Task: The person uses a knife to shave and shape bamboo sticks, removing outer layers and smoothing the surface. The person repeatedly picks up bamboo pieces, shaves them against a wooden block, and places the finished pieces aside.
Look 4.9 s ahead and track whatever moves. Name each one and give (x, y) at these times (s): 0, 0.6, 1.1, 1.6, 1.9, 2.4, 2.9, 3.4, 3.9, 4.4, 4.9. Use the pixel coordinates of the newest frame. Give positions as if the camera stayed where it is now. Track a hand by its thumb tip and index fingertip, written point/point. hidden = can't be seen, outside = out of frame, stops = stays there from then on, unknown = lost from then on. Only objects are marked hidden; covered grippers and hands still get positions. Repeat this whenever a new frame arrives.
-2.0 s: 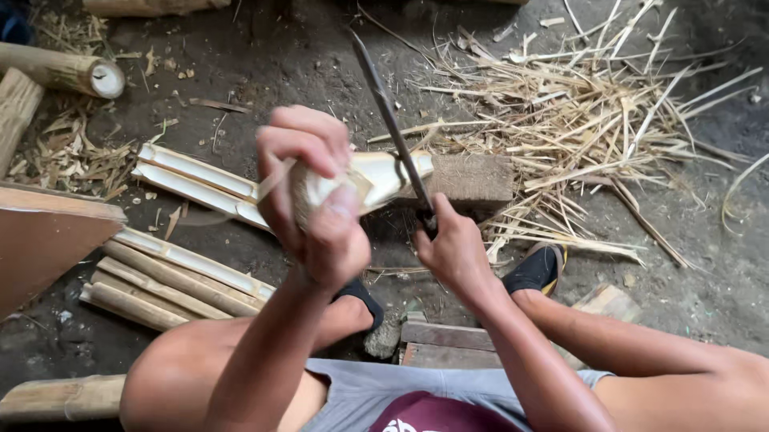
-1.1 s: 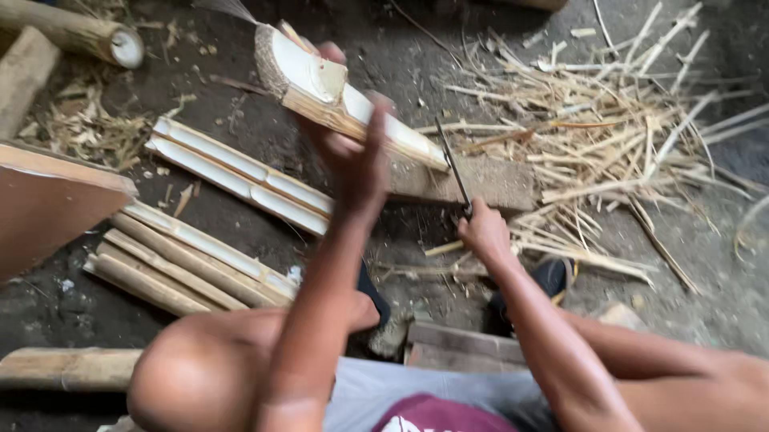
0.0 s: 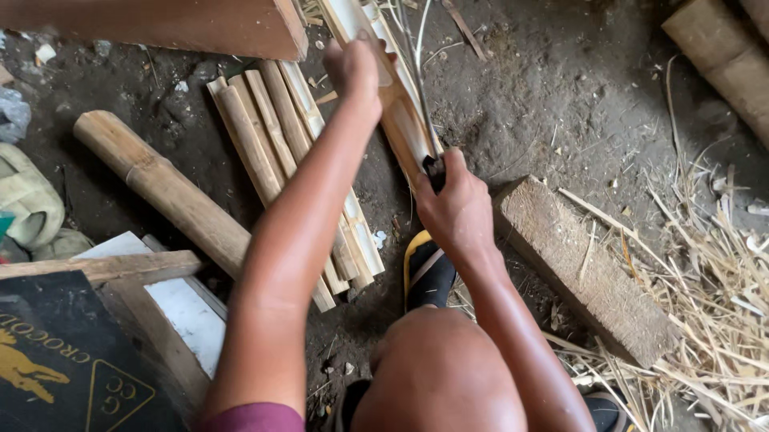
split bamboo strip with white inside: (390, 96) (323, 100) (328, 136) (294, 119) (300, 131) (305, 143) (378, 105) (355, 124) (309, 131) (275, 160) (226, 208)
machete with dark blade: (424, 108) (376, 116) (407, 111) (367, 148) stops
whole tan bamboo tube: (174, 198) (174, 198) (174, 198) (174, 198) (143, 219) (154, 230) (226, 206) (327, 167) (337, 151) (324, 143) (324, 143)
narrow tan bamboo slat: (252, 162) (252, 162) (252, 162) (252, 162) (252, 162) (252, 162) (252, 162) (252, 162) (252, 162) (252, 162) (220, 224)
left hand: (361, 40)/(355, 39) (323, 99)/(322, 98) (330, 135)/(320, 136) (274, 147)/(287, 140) (211, 231)/(175, 260) (211, 236)/(209, 253) (343, 280)/(303, 283) (374, 207)/(349, 212) (378, 177)/(343, 176) (355, 181)/(335, 184) (280, 256)/(250, 265)
right hand: (423, 175)/(441, 169) (395, 193)/(425, 164) (407, 161)/(428, 145) (350, 186)/(347, 153) (349, 194)/(347, 164) (349, 201)/(351, 169) (374, 187)/(385, 152) (354, 168)/(366, 132) (357, 180)/(357, 133) (352, 209)/(334, 160) (316, 230)/(284, 188)

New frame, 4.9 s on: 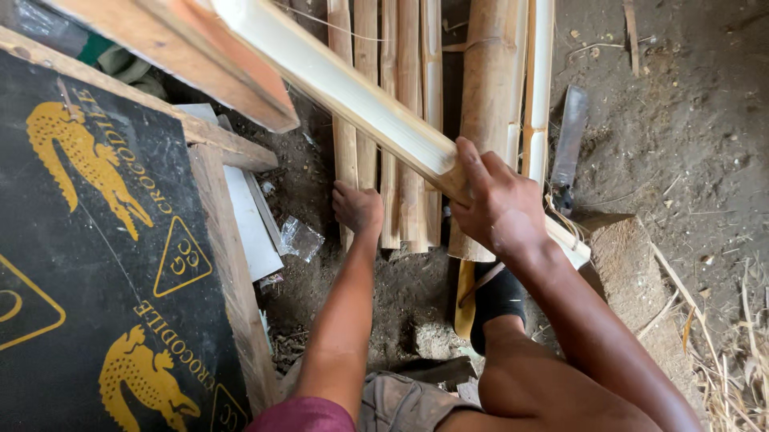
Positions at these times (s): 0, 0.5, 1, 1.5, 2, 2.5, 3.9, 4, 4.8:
split bamboo strip with white inside: (390, 126) (361, 131) (449, 118) (639, 143) outside outside outside outside outside
machete with dark blade: (567, 150) (567, 150) (567, 150) (567, 150) (567, 150) (636, 272) outside outside outside
narrow tan bamboo slat: (344, 132) (352, 143) (352, 118) (518, 146) stops
left hand: (368, 191)/(335, 182) (373, 189)/(338, 185) (368, 176)/(346, 177) (634, 127)/(655, 131) outside outside outside outside outside
right hand: (459, 196)/(462, 139) (437, 191)/(431, 131) (485, 201)/(515, 143) (615, 263)/(675, 220) (642, 335)/(671, 340) (582, 254)/(596, 260) outside outside/(703, 429) (634, 403)/(640, 406)

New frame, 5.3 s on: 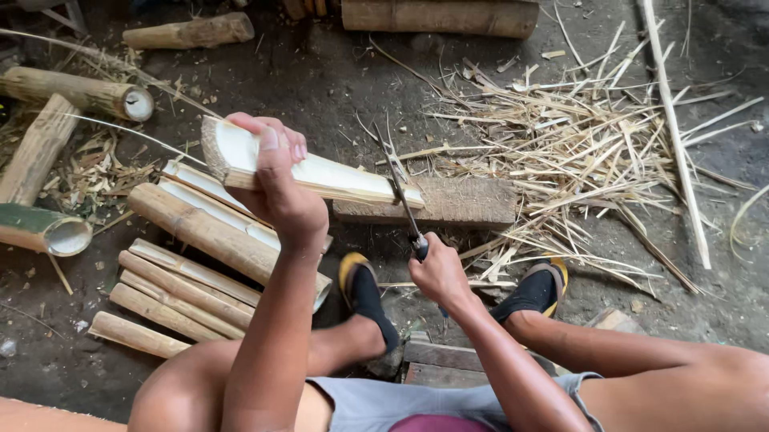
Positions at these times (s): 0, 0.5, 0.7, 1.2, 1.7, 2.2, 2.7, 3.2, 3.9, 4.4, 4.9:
split bamboo strip with white inside: (315, 174) (335, 169) (336, 167) (331, 167) (320, 191) (295, 207) (331, 212) (314, 199) (334, 173) (315, 186) (298, 176)
machete with dark blade: (402, 198) (426, 201) (415, 199) (445, 214) (418, 203) (385, 164) (417, 130) (393, 169) (382, 139) (414, 192) (361, 169)
left hand: (272, 132)/(277, 129) (296, 131)/(286, 117) (303, 129)/(304, 120) (303, 136)/(304, 117) (301, 178)/(307, 151) (321, 177)/(331, 193) (377, 199)/(374, 201) (356, 175)/(359, 181) (322, 113)/(336, 129) (290, 147)/(310, 163) (247, 130)/(271, 150)
right hand: (416, 256)/(426, 250) (437, 262)/(446, 252) (431, 259)/(440, 249) (447, 263)/(454, 267) (439, 265)/(450, 251) (420, 262)/(434, 254) (431, 247)/(446, 242) (421, 242)/(434, 226) (422, 234)/(434, 231) (443, 259)/(452, 246) (408, 248)/(414, 234)

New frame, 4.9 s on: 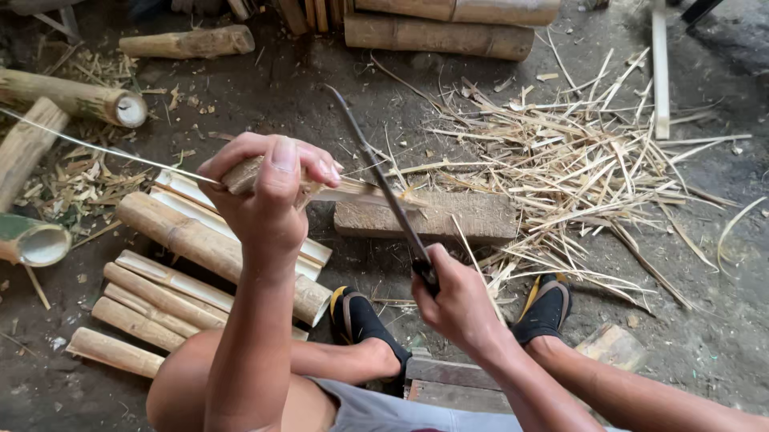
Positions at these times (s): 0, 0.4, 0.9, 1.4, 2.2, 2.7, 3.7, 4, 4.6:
split bamboo strip with white inside: (330, 190) (314, 192) (306, 197) (307, 198) (304, 187) (317, 183) (328, 167) (348, 195) (338, 192)
machete with dark blade: (384, 186) (392, 181) (404, 197) (369, 194) (410, 197) (407, 221) (446, 217) (370, 188) (411, 191)
left hand: (286, 142)/(306, 163) (291, 150)/(307, 172) (261, 155)/(282, 178) (244, 150)/(271, 178) (228, 138)/(249, 154) (231, 122)/(255, 138) (244, 122)/(261, 99) (304, 164)/(295, 176) (295, 159)/(285, 174)
right hand: (419, 267)/(426, 252) (426, 263)/(434, 251) (431, 275)/(440, 268) (412, 272)/(419, 260) (429, 259)/(439, 246) (414, 267)/(422, 258) (465, 262)/(470, 250) (424, 288)/(431, 272) (421, 268)/(430, 256)

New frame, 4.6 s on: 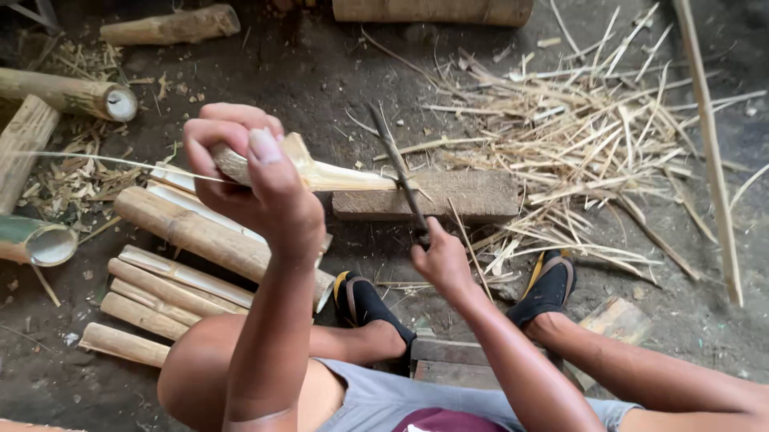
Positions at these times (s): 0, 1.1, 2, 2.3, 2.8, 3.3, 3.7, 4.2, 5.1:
split bamboo strip with white inside: (315, 174) (310, 182) (304, 171) (328, 164) (316, 143) (332, 133) (313, 142) (319, 141) (302, 122)
machete with dark blade: (400, 172) (387, 153) (383, 164) (382, 159) (353, 140) (391, 143) (394, 170) (397, 170) (405, 183)
left hand: (267, 140)/(258, 156) (355, 153)/(315, 171) (340, 131)/(315, 164) (302, 95)/(286, 135) (270, 60)/(259, 105) (283, 54)/(270, 95) (266, 50)/(259, 94) (270, 52)/(268, 94) (238, 49)/(238, 106)
right hand: (412, 250)/(422, 237) (431, 261)/(441, 250) (410, 253)/(420, 245) (407, 249)/(415, 239) (401, 241)/(411, 230) (412, 240)/(424, 230) (419, 239)/(426, 226) stops

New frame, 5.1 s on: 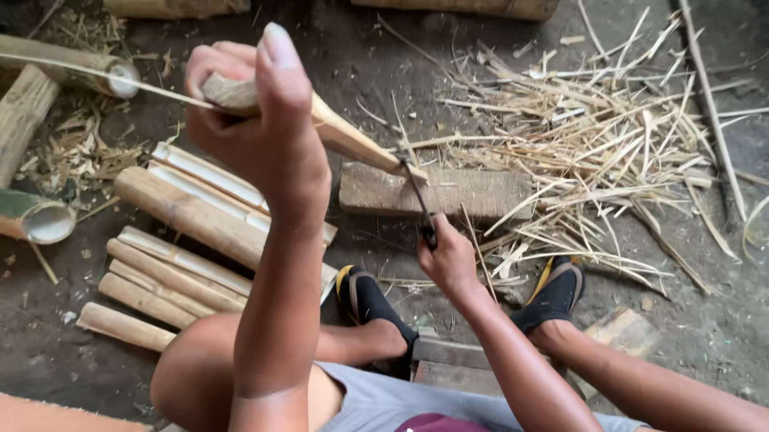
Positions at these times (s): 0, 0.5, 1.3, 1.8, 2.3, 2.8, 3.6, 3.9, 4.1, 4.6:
split bamboo strip with white inside: (327, 130) (391, 251) (362, 112) (369, 191) (342, 176) (341, 162) (348, 144) (349, 169) (339, 170) (334, 177)
machete with dark blade: (416, 192) (450, 233) (463, 223) (396, 182) (434, 195) (437, 181) (452, 202) (398, 179) (425, 202) (420, 202)
left hand: (271, 58)/(266, 112) (377, 156)/(394, 164) (422, 144)/(424, 150) (331, 193)/(315, 178) (298, 176)/(282, 158) (313, 144)/(299, 133) (307, 123)/(295, 112) (317, 160)/(300, 149) (301, 152)/(286, 146) (300, 154)/(284, 146)
right hand: (428, 250)/(437, 239) (460, 278)/(465, 268) (461, 271)/(470, 266) (433, 260)/(445, 249) (438, 247)/(444, 233) (445, 236)/(455, 224) (454, 247)/(467, 236) (427, 260)/(438, 248) (433, 263)/(447, 250) (443, 259)/(452, 248)

